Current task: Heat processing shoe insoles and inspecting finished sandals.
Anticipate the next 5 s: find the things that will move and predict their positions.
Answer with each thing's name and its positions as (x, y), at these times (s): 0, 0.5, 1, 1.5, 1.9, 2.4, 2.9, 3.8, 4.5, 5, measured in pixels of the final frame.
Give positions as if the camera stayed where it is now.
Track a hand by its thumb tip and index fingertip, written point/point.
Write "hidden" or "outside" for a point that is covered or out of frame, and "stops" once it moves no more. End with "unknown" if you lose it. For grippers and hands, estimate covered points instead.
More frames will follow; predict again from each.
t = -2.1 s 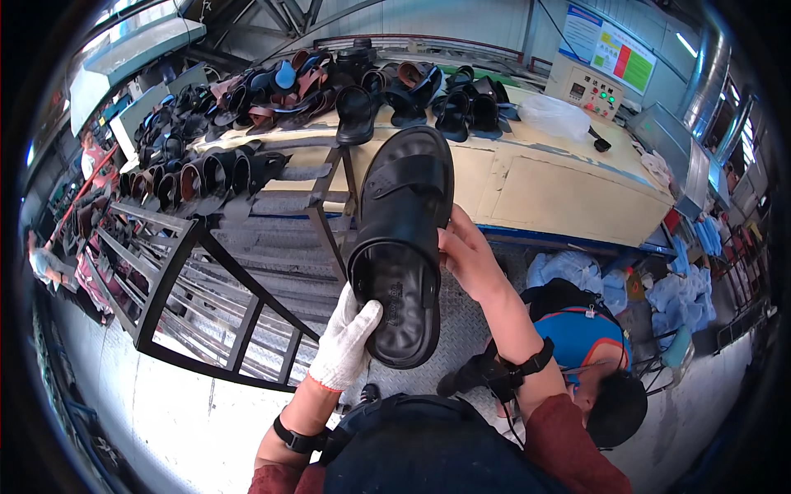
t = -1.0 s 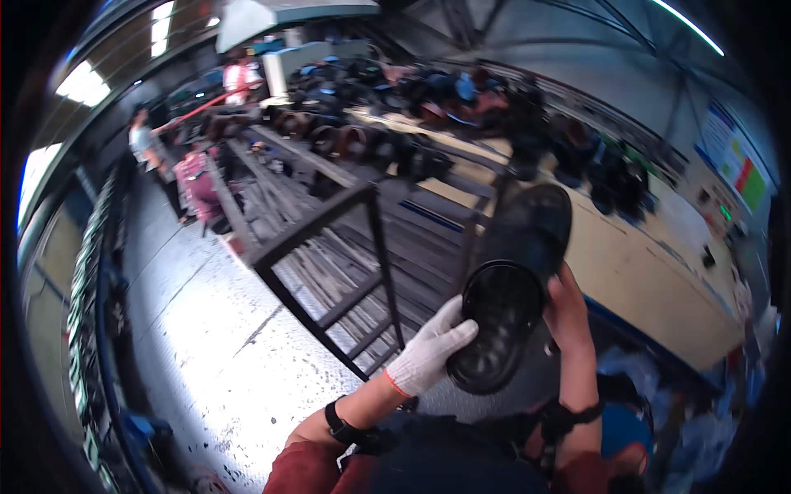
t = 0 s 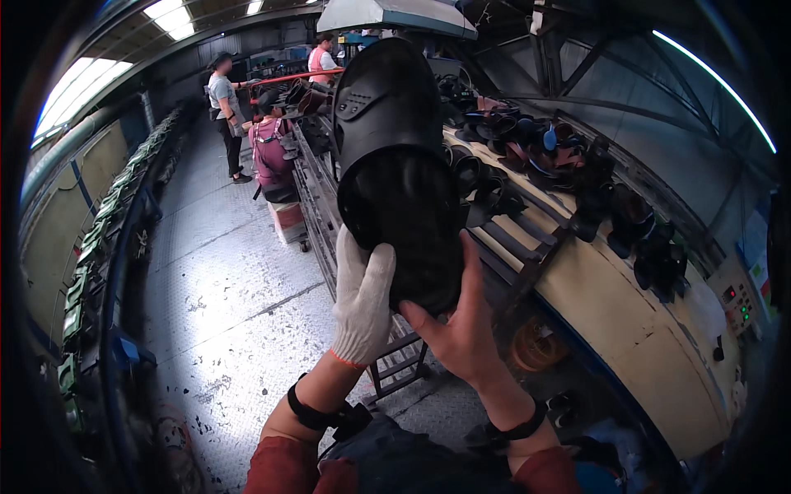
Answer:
black leather sandal: (395, 179) (297, 146) (276, 142) (268, 142) (270, 145) (228, 124) (259, 128) (310, 124) stops
left hand: (386, 244)/(373, 206) (281, 181)/(295, 160) (264, 159)/(283, 158) (258, 161)/(275, 159) (258, 161)/(269, 158) (227, 140)/(235, 135) (243, 136)/(249, 135) (286, 151)/(273, 129) (282, 171)/(278, 142) (267, 317)/(271, 306)
right hand: (412, 302)/(464, 233) (347, 207)/(348, 184) (351, 208)/(353, 200) (350, 219)/(351, 204) (357, 222)/(356, 207) (352, 220)/(353, 205) (348, 222)/(349, 206) (353, 221)/(352, 206) (352, 220)/(352, 203) (336, 211)/(336, 198)

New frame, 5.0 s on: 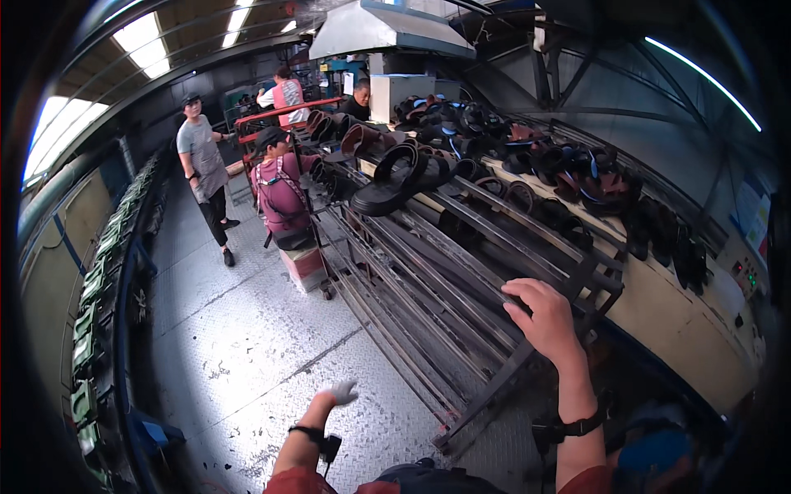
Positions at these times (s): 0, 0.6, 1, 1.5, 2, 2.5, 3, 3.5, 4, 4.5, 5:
black leather sandal: (403, 179) (403, 179) (403, 179) (403, 179) (403, 179) (403, 179) (403, 179) (403, 179) (403, 179) (348, 356) (397, 371)
left hand: (358, 395)/(356, 380) (332, 492)/(327, 487) outside outside unknown
right hand: (512, 306)/(510, 291) (522, 493)/(519, 483) outside unknown

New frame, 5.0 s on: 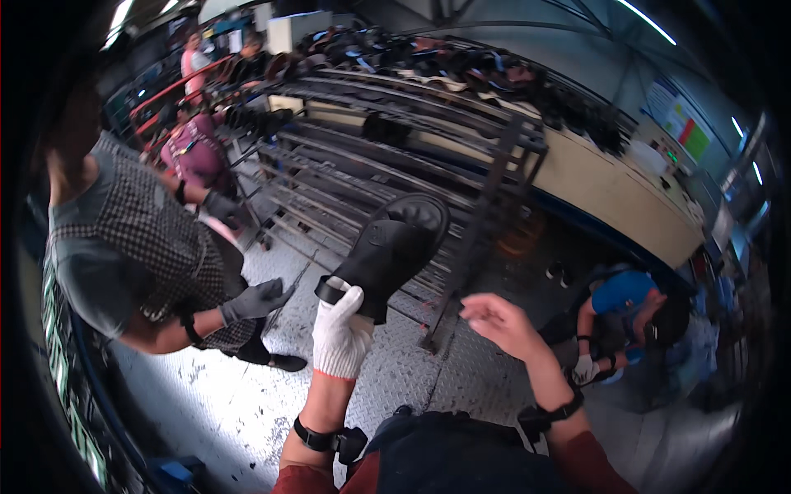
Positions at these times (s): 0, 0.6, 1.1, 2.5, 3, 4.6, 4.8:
black leather sandal: (387, 254) (522, 291) (563, 307) (521, 124) (515, 118) (495, 98) (496, 95)
black leather sandal: (552, 111) (552, 111) (552, 111) (552, 111) (567, 123) (552, 96) (553, 97)
left hand: (357, 291)/(355, 265) (515, 374)/(519, 338) (549, 358)/(546, 340) (559, 148)/(549, 142) (553, 142)/(539, 135) (536, 126)/(526, 119) (537, 126)/(528, 119)
right hand: (472, 325)/(466, 302) (556, 321)/(552, 304) (608, 322)/(597, 309) (577, 150)/(570, 154) (567, 154)/(564, 149) (552, 137)/(554, 129) (553, 138)/(555, 129)

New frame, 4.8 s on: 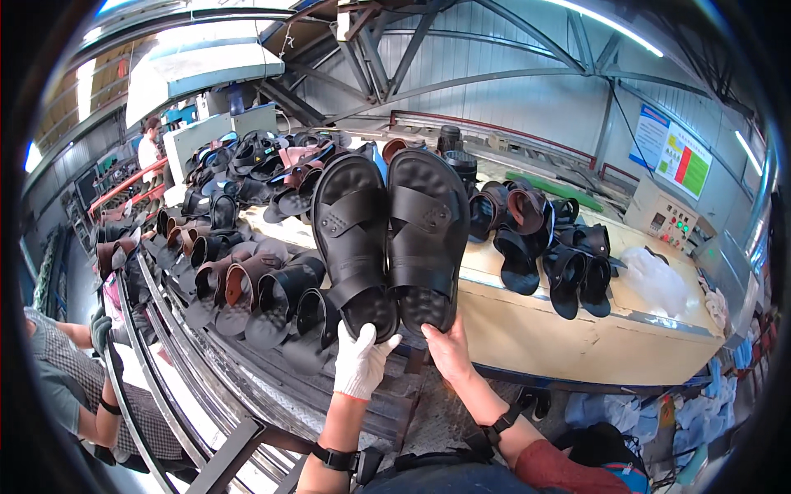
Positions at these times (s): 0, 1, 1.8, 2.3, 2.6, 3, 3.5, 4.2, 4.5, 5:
black leather sandal: (355, 245) (367, 255) (368, 258) (367, 258) (368, 260) (373, 330) (369, 329) (371, 314) (372, 316) (371, 344)
black leather sandal: (426, 241) (430, 250) (428, 254) (430, 259) (432, 260) (433, 321) (426, 327) (436, 313) (438, 313) (430, 344)
left hand: (370, 324)/(361, 309) (379, 329)/(373, 304) (378, 329)/(373, 305) (379, 331)/(368, 307) (378, 332)/(367, 308) (375, 379)/(371, 363) (360, 385)/(341, 357) (366, 399)/(338, 356) (368, 402)/(339, 359) (354, 388)/(341, 358)
right hand: (425, 326)/(437, 301) (430, 330)/(441, 306) (431, 331)/(442, 303) (436, 332)/(444, 304) (438, 337)/(445, 305) (451, 367)/(448, 344) (439, 377)/(430, 362) (436, 396)/(441, 356) (437, 399)/(441, 359) (439, 398)/(429, 379)

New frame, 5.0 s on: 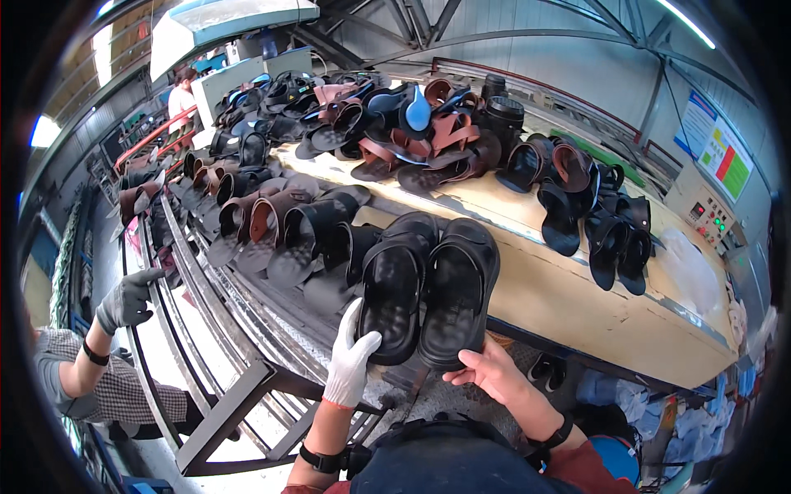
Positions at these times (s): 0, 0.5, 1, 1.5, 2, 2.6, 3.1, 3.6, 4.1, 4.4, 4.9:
black leather sandal: (395, 287) (365, 290) (365, 290) (365, 290) hidden hidden hidden hidden hidden hidden hidden
black leather sandal: (459, 293) (432, 295) (432, 295) (432, 295) hidden hidden hidden hidden hidden hidden hidden
left hand: (373, 334)/(362, 300) (374, 370)/(366, 350) (355, 440)/(360, 419) outside (318, 476)/(317, 475) outside outside (650, 487)/(645, 483) outside outside outside
right hand: (462, 353)/(453, 331) (464, 343)/(449, 339) (449, 338)/(439, 350) (436, 491)/(430, 490) outside unknown

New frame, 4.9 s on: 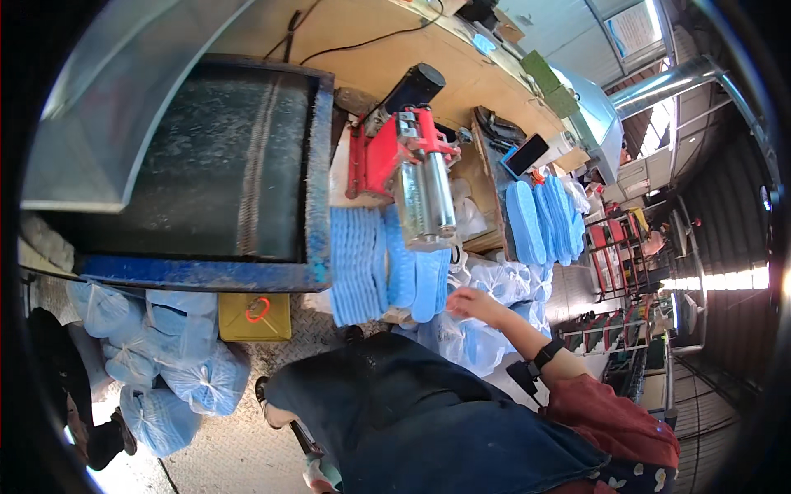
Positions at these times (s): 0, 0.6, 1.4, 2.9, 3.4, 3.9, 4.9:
blue foam insole: hidden hidden (510, 209) (374, 278) (203, 215) (121, 178) (268, 168)
blue foam insole: hidden hidden hidden hidden hidden (433, 287) (455, 197)
left hand: (313, 463)/(317, 461) (331, 385)/(334, 382) (389, 244)/(379, 216) (333, 228)/(363, 228) (83, 180)/(79, 179) (97, 165)/(87, 155) (432, 168)/(428, 145)
right hand: (448, 304)/(445, 305) (435, 255)/(440, 253) (466, 214)/(467, 201) (387, 256)/(393, 242) (442, 259)/(440, 253) (421, 266)/(430, 252) (460, 235)/(463, 224)

